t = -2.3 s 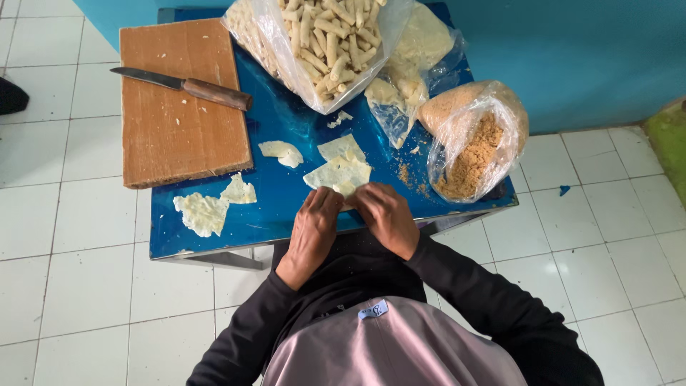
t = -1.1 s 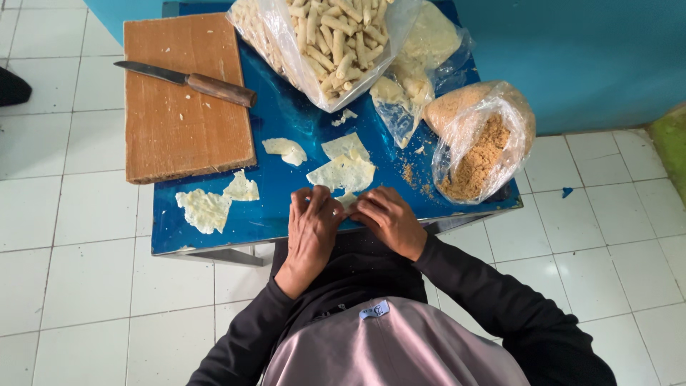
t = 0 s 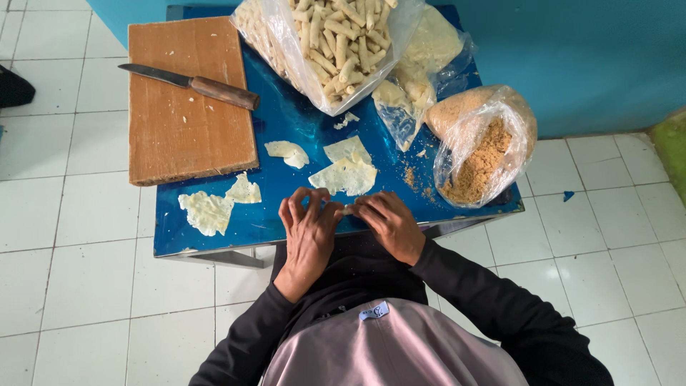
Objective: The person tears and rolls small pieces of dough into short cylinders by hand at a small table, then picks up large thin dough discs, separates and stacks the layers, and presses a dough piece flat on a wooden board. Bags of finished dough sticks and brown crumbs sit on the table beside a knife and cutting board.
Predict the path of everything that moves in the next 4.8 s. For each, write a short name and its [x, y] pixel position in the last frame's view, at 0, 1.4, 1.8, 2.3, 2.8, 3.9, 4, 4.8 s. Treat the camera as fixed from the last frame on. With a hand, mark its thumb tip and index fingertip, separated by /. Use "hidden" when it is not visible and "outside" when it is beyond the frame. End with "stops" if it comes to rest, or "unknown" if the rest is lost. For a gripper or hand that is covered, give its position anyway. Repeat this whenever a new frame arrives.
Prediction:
thin rounded dough wrapper: [343, 178] [352, 180] [342, 195] [341, 196] [341, 186] [345, 191] [346, 192] [336, 187]
left hand: [339, 216]/[342, 206] [325, 178]/[321, 178] [312, 194]/[309, 190] [320, 200]/[312, 184] [331, 192]/[325, 182] [331, 194]/[323, 185] [337, 192]/[325, 183] [333, 209]/[334, 189]
right hand: [365, 215]/[352, 205] [483, 176]/[475, 174] [466, 177]/[463, 173] [365, 188]/[363, 186] [341, 197]/[342, 194] [358, 188]/[366, 175] [356, 187]/[363, 176] [356, 207]/[343, 194]

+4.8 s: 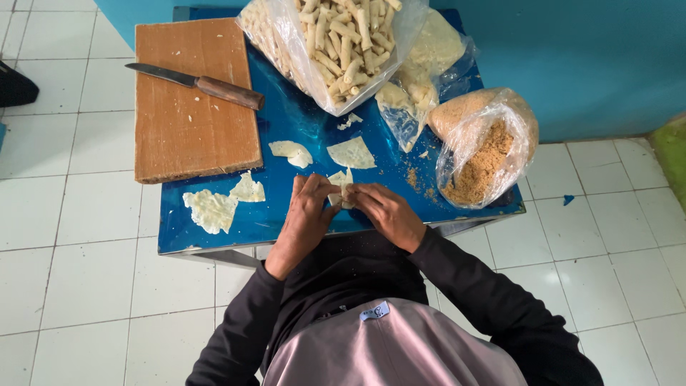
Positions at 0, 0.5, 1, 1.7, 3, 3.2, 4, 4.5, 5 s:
left hand: [337, 209]/[338, 189] [335, 192]/[335, 194] stops
right hand: [360, 207]/[348, 194] [351, 187]/[353, 180] [348, 194]/[343, 189] [346, 186]/[347, 182] [390, 171]/[386, 165] [411, 174]/[409, 166] [420, 117]/[410, 122] [423, 119]/[409, 131] [419, 152]/[390, 135]

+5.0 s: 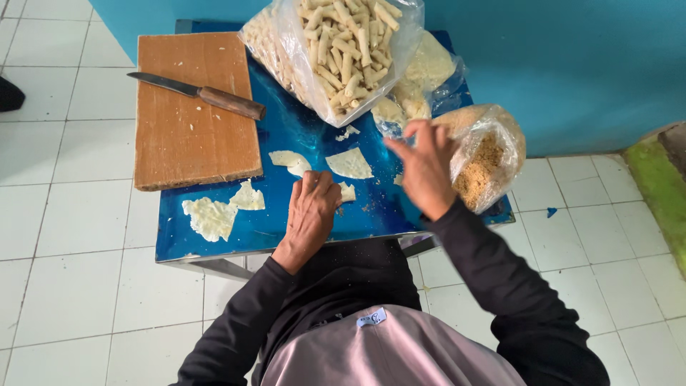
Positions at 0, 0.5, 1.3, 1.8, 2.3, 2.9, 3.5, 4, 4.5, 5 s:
left hand: [337, 199]/[334, 198] [342, 200]/[340, 199] [339, 198]/[338, 187] [335, 193]/[338, 177] [321, 199]/[326, 168] [340, 204]/[337, 196] [350, 202]/[346, 196] [342, 193]/[343, 179] [342, 188]/[342, 176] [348, 198]/[349, 186]
right hand: [417, 162]/[389, 146] [375, 185]/[348, 187] [346, 189]/[348, 185] [353, 185]/[346, 174] [341, 191]/[340, 182] [359, 211]/[355, 188] [403, 172]/[386, 155] [432, 93]/[417, 94] [415, 145]/[379, 136] [390, 191]/[354, 192]

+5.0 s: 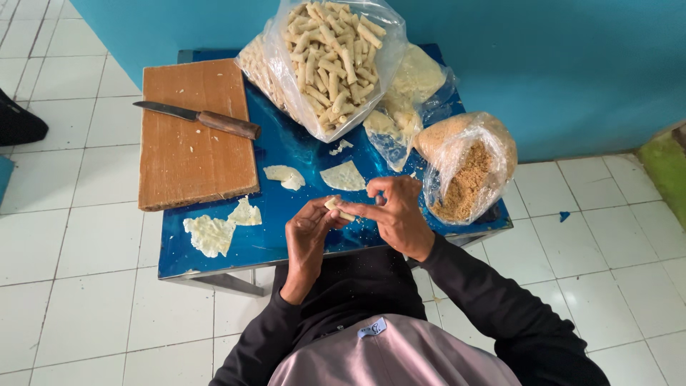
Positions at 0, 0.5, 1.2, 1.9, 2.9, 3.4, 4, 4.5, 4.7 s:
thin rounded dough wrapper: [340, 209] [345, 212] [351, 223] [347, 226] [344, 226] hidden hidden hidden hidden
thin triangular dough wrapper: [343, 177] [343, 177] [343, 177] [343, 177] [343, 177] [343, 177] [343, 178] [348, 178] [347, 190]
left hand: [337, 210]/[338, 198] [341, 215]/[337, 208] [343, 229]/[337, 215] [341, 234]/[335, 225] [352, 231]/[353, 227] [329, 31]/outside [323, 176]/[320, 168] [328, 176]/[325, 166] [331, 190]/[322, 176]
right hand: [376, 202]/[340, 204] [360, 218]/[357, 194] [354, 230]/[363, 196] [358, 232]/[383, 202] [366, 207]/[364, 191] [391, 190]/[405, 154] [368, 179]/[348, 162] [466, 195]/[455, 189] [456, 198]/[450, 194]

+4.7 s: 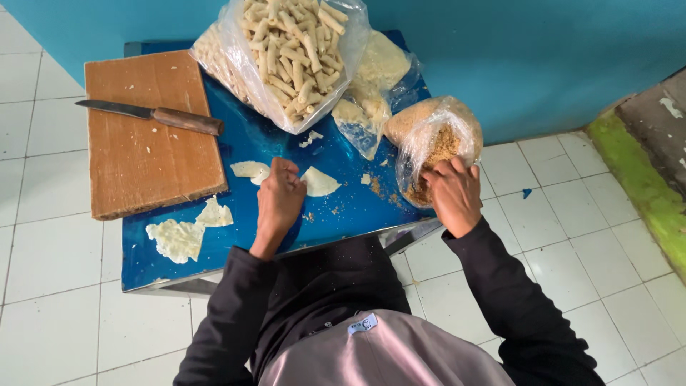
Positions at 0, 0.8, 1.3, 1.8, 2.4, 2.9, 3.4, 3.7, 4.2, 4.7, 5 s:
thin triangular dough wrapper: [319, 182] [307, 192] [310, 188] [311, 191] [306, 188] [306, 188] [310, 183] [310, 185] [308, 185] [303, 182] [306, 179]
left hand: [303, 183]/[292, 169] [292, 198]/[283, 179] [304, 197]/[297, 186] [301, 209]/[304, 188] [295, 197]/[305, 190] [307, 211]/[309, 191] [306, 179]/[305, 180] [309, 195]/[303, 186] [304, 186]/[301, 178] [303, 190]/[303, 175] [304, 181]/[304, 172]
right hand: [428, 182]/[422, 178] [329, 188]/[329, 186] [349, 197]/[312, 189] [339, 190]/[319, 192] [334, 206]/[321, 190] [320, 196]/[314, 190] [313, 192]/[316, 188] [311, 185]/[315, 182] [311, 185]/[317, 180] [312, 182]/[313, 176] [318, 179]/[315, 173]

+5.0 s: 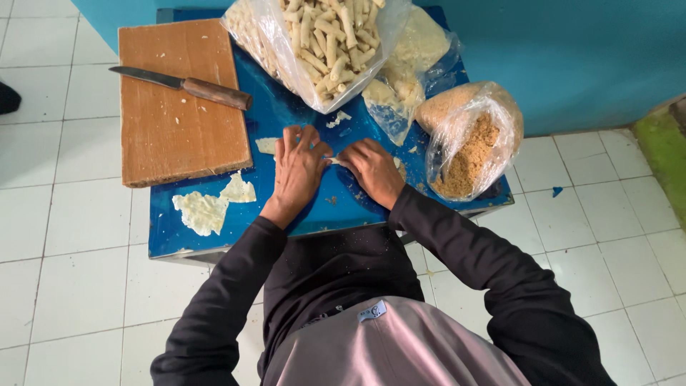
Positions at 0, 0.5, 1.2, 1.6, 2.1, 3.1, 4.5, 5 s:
large ragged dough wrapper: [200, 212] [200, 212] [204, 213] [226, 209] [216, 217] [255, 192] [349, 198] [348, 202]
small angular dough piece: [238, 190] [238, 190] [238, 190] [238, 190] [238, 190] [311, 163] [286, 132] [286, 132]
curved dough piece: [268, 146] [268, 146] [268, 146] [268, 146] [268, 146] [315, 185] [285, 157] [285, 157]
left hand: [330, 163]/[331, 153] [320, 157]/[324, 141] [194, 219]/[175, 208] [223, 215]/[199, 200] [215, 220]/[195, 206] [253, 189]/[242, 167] [325, 193]/[319, 192] [328, 205]/[330, 190]
right hand: [345, 162]/[342, 155] [347, 165]/[337, 154] [306, 173]/[289, 171] [266, 217]/[250, 191] [317, 227]/[307, 193] [322, 158]/[311, 163] [368, 177]/[356, 167] [362, 218]/[344, 198]

